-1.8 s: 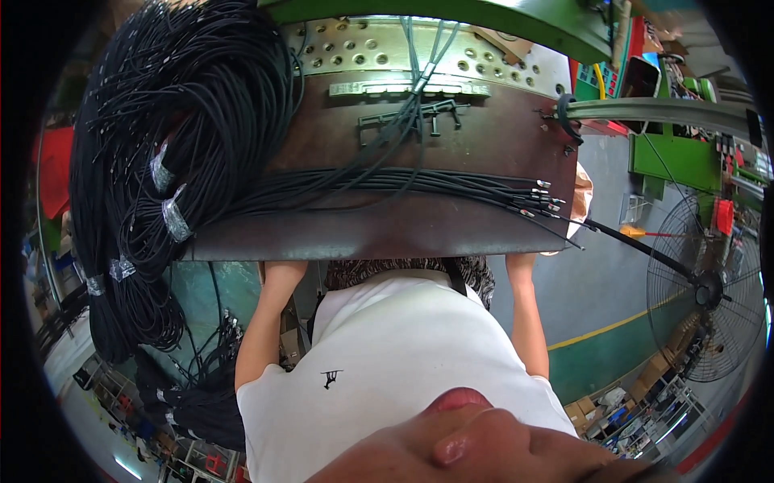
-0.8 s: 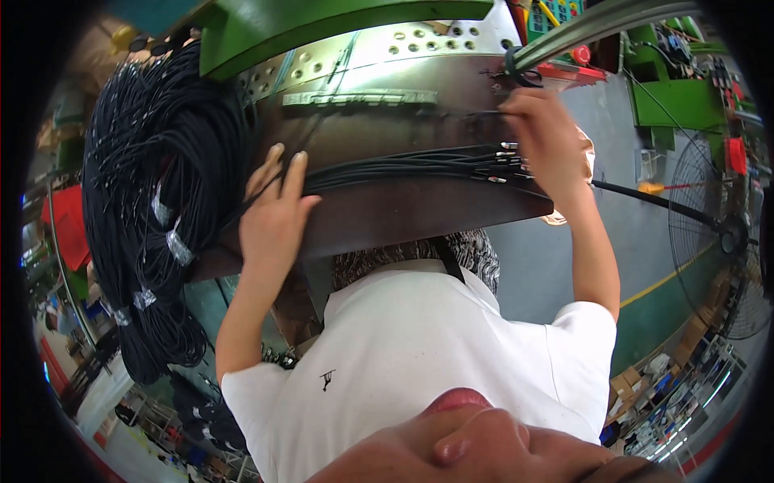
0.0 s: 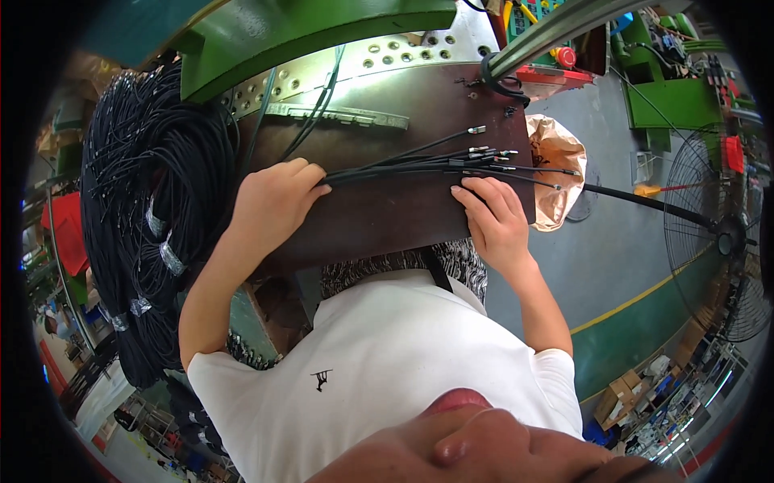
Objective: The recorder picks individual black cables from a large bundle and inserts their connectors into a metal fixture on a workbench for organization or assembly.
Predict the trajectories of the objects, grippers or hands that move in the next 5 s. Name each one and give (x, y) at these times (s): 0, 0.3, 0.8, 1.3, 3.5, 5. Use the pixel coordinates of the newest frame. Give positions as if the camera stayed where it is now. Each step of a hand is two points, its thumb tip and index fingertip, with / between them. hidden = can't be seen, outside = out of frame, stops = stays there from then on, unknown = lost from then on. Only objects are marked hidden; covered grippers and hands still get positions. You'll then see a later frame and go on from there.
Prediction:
slotted metal fixture bar: (339, 116) (339, 116) (339, 116) (329, 108) (364, 148) (378, 144)
bunch of black cables with connectors: (405, 161) (439, 161) (412, 187) (335, 244) (343, 195) (395, 204)
black cable with metal connector: hidden hidden hidden hidden (322, 172) (421, 112)
left hand: (325, 192)/(313, 181) (420, 193)/(402, 205) (419, 205)/(418, 206) (331, 246)/(351, 233) (340, 193)/(370, 204) (316, 205)/(314, 204)
right hand: (471, 211)/(459, 189) (470, 207)/(458, 185) (440, 161)/(428, 164) (371, 121)/(376, 93) (389, 140)/(369, 136) (453, 99)/(436, 89)

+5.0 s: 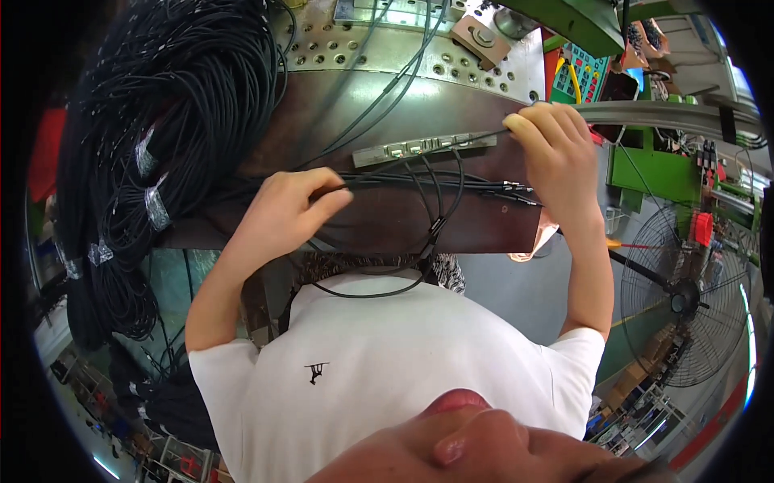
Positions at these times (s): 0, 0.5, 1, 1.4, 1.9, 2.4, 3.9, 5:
yellow-handled cutting pliers: (566, 75) (566, 75) (566, 75) (566, 75) (566, 75) (566, 75) (578, 81) (535, 299)
black cable with metal connector: (484, 135) (415, 183) (498, 159) (491, 159) (485, 147) (482, 156) (523, 159) (496, 201)
left hand: (352, 191)/(345, 189) (336, 219)/(328, 209) (337, 265)/(330, 256) (365, 252)/(361, 245) (370, 257)/(367, 252) (372, 260)/(370, 256) (498, 194)/(516, 174) (491, 212)/(501, 190)
right hand: (514, 134)/(506, 121) (447, 177)/(455, 168) (509, 151)/(519, 138) (469, 150)/(473, 142) (468, 150)/(472, 139) (472, 154)/(473, 143) (586, 116)/(593, 103) (484, 311)/(523, 260)

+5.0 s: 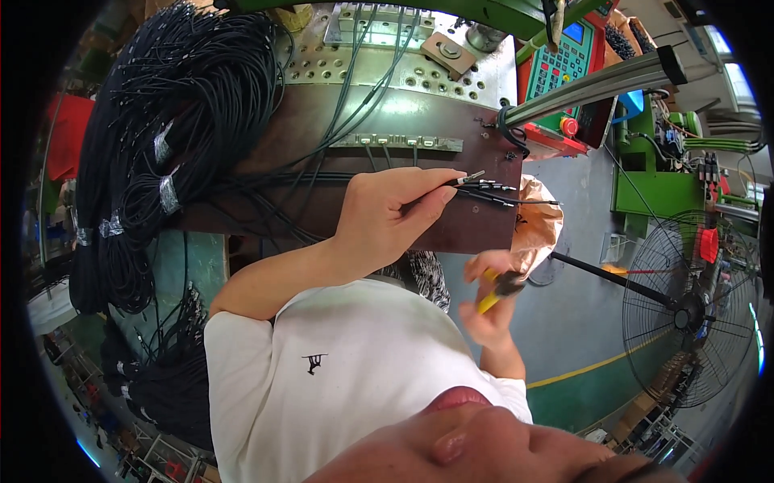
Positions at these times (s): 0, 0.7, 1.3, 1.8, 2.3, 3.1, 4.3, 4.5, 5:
yellow-handled cutting pliers: (499, 290) (500, 233) (503, 232) (501, 242) (584, 208) (475, 205) (560, 141) (576, 143) (541, 82)
black cable with metal connector: (450, 184) (428, 206) (426, 217) (431, 220) (422, 207) (437, 151) (420, 128) (402, 126) (393, 151)
left hand: (444, 194)/(455, 174) (427, 209)/(441, 192) (419, 219)/(429, 209) (422, 226)/(435, 215) (408, 200)/(427, 186) (430, 174)/(441, 149) (424, 151)/(443, 145) (412, 147)/(430, 136) (417, 155)/(425, 141)
right hand: (451, 306)/(488, 252) (511, 233)/(506, 204) (514, 235)/(501, 197) (501, 242)/(497, 207) (557, 222)/(547, 190) (460, 214)/(489, 162) (541, 134)/(548, 126) (576, 115)/(583, 113) (587, 104)/(598, 97)

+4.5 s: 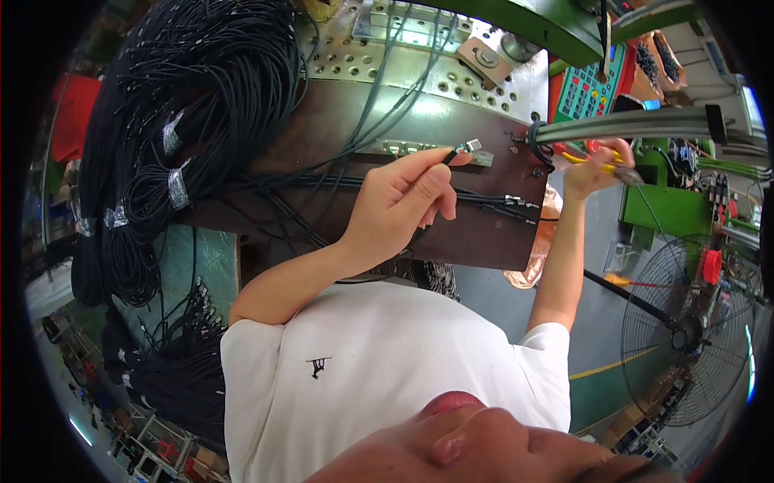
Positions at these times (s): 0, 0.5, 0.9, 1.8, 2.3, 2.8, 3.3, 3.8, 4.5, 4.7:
slotted metal fixture bar: (423, 149) (423, 149) (423, 149) (423, 149) (425, 152) (418, 142) (411, 147) (411, 147) (406, 153) (389, 76)
slotted metal fixture bar: (412, 27) (412, 27) (412, 27) (412, 27) (412, 27) (412, 27) (412, 27) (401, 26) (399, 86) (399, 86)
yellow-handled cutting pliers: (601, 164) (569, 97) stops
black plastic molding runner: hidden hidden hidden hidden hidden hidden hidden (415, 27) (399, 90) (399, 90)
bunch of black cables with connectors: (424, 184) (424, 184) (424, 184) (424, 184) (424, 184) (424, 184) (424, 184) (424, 184) (408, 212) (390, 147)
black cable with metal connector: (450, 157) (436, 181) (509, 213) (500, 180) (481, 177) (467, 163) (458, 176) (458, 176) (450, 205) (441, 135)
left hand: (447, 167)/(464, 153) (452, 175)/(457, 156) (439, 249)/(453, 218) (365, 259)/(339, 259) (386, 159)/(389, 147) (387, 153)/(389, 145) (393, 31)/(402, 39) (419, 70)/(441, 99) (340, 168)/(352, 185) (433, 168)/(440, 198)
right hand: (605, 137)/(612, 135) (616, 126)/(627, 119) (545, 212)/(549, 194) (513, 187)/(523, 171) (486, 174)/(485, 165) (476, 167)/(474, 156) (478, 72)/(478, 58) (429, 32)/(450, 30) (433, 170)/(428, 146) (431, 95)/(425, 78)

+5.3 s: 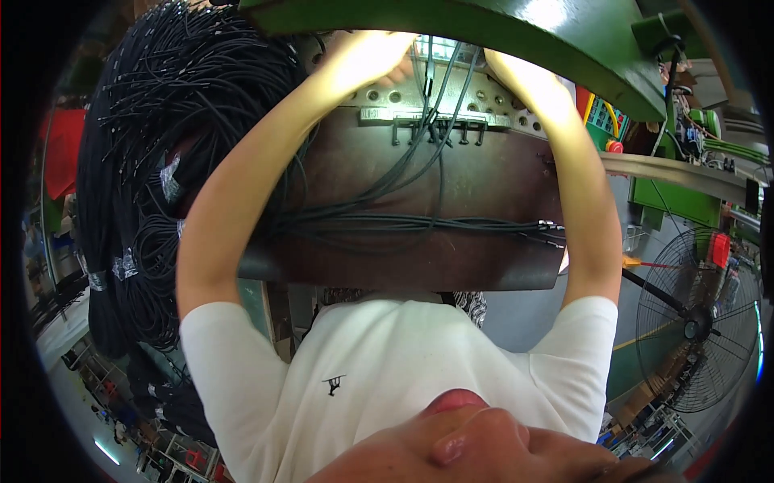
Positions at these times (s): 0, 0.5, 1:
left hand: (419, 34)/(413, 32) (398, 40)/(396, 35) (382, 39)/(381, 37)

